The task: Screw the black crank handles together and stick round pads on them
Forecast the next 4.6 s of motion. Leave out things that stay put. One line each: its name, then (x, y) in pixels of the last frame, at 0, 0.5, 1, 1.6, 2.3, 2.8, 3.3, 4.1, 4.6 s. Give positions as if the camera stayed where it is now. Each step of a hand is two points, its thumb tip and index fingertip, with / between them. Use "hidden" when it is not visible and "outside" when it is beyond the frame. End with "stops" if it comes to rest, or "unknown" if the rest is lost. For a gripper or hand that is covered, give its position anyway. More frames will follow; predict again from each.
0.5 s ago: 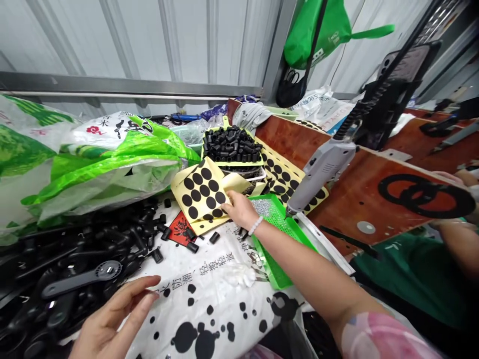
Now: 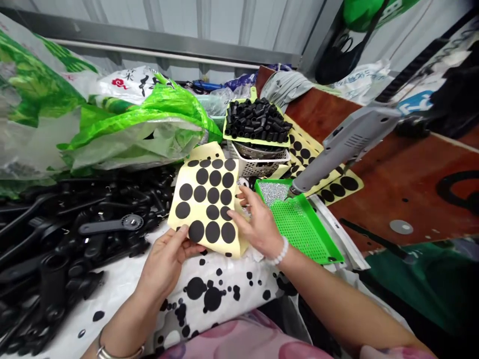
yellow sheets of round black pads: (207, 201) (215, 201) (220, 204) (223, 206) (221, 210) (220, 203) (219, 210) stops
black crank handle: (111, 225) (111, 225) (111, 225) (111, 225) (111, 225) (111, 225) (111, 225) (100, 217) (187, 235)
round black adhesive pad: (196, 231) (205, 239) (205, 244) (209, 254) (200, 244) (204, 245) (196, 286) (216, 234) (200, 226)
left hand: (191, 223)/(197, 228) (201, 230)/(203, 246) (203, 232)/(202, 245) (201, 233)/(199, 249) (209, 239)/(204, 234) (206, 240)/(206, 245) (210, 234)/(209, 231) (120, 217)/(114, 207) (197, 242)/(189, 215)
right hand: (228, 212)/(228, 201) (209, 229)/(208, 231) (210, 237)/(214, 242) (217, 257)/(215, 262) (206, 238)/(207, 240) (211, 247)/(209, 252) (209, 290)/(208, 293) (227, 242)/(227, 246) (213, 220)/(215, 226)

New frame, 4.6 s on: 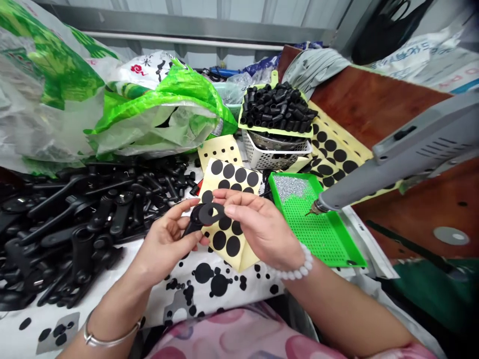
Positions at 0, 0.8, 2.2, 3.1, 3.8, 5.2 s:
black crank handle: (198, 221) (204, 227) (205, 228) (205, 231) (205, 237) (202, 236)
round black adhesive pad: (210, 213) (213, 218) (211, 217) (209, 218) (209, 226) (204, 233)
left hand: (207, 229)/(200, 202) (215, 239)/(212, 205) (204, 218)/(207, 207) (207, 213)/(210, 209) (204, 218)/(211, 214) (218, 237)/(210, 219)
right hand: (224, 208)/(225, 214) (223, 214)/(226, 220) (222, 213)/(223, 217) (223, 207)/(226, 202) (211, 220)/(217, 220) (225, 239)/(225, 239)

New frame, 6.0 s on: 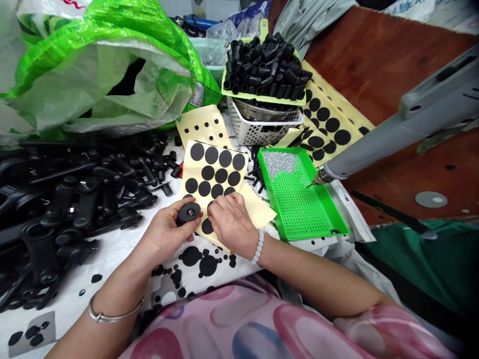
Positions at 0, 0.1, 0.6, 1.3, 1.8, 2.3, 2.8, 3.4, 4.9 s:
black crank handle: (186, 216) (186, 216) (187, 216) (184, 222) (73, 268) (42, 250) (105, 223) (130, 222) (133, 223)
black crank handle: hidden hidden hidden (109, 223) (113, 223) (93, 228) (133, 213) (157, 227) (159, 231)
round black adhesive pad: (189, 212) (189, 212) (191, 212) (187, 218) (74, 265) (36, 253) (103, 222) (125, 223) (128, 224)
round black adhesive pad: hidden hidden hidden hidden hidden (159, 190) (151, 154) (157, 208) (172, 206)
left hand: (205, 217)/(197, 201) (204, 216)/(197, 201) (205, 215)/(198, 201) (196, 221)/(192, 200) (110, 251)/(90, 224) (88, 225)/(81, 209) (140, 215)/(133, 197) (160, 221)/(163, 199) (166, 219)/(170, 201)
right hand: (211, 214)/(212, 217) (211, 215)/(213, 217) (211, 218)/(214, 225) (221, 216)/(213, 209) (133, 200)/(115, 196) (152, 183)/(151, 148) (143, 174)/(151, 151) (156, 194)/(165, 195) (170, 197)/(176, 195)

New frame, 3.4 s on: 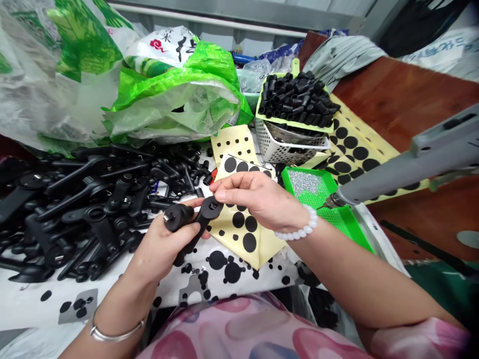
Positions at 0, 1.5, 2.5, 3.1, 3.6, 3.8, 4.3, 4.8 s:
black crank handle: (177, 217) (180, 218) (186, 220) (183, 219) (182, 220) (179, 219) (182, 221) (184, 222)
black crank handle: (199, 225) (201, 230) (203, 225) (204, 228) (202, 228) (201, 231) (201, 235) (204, 235)
round black adhesive pad: (212, 207) (216, 209) (214, 210) (214, 209) (211, 210) (211, 210) (212, 215) (216, 217)
left hand: (202, 221)/(202, 202) (209, 220)/(207, 204) (214, 219)/(207, 203) (213, 215)/(206, 202) (211, 214)/(204, 202) (210, 216)/(205, 204) (209, 220)/(209, 210) (212, 222)/(212, 212)
right hand: (213, 196)/(218, 198) (217, 201)/(218, 199) (218, 203)/(222, 208) (216, 202)/(218, 206) (225, 210)/(218, 201) (226, 214)/(218, 200) (230, 218)/(220, 204) (238, 219)/(222, 206)

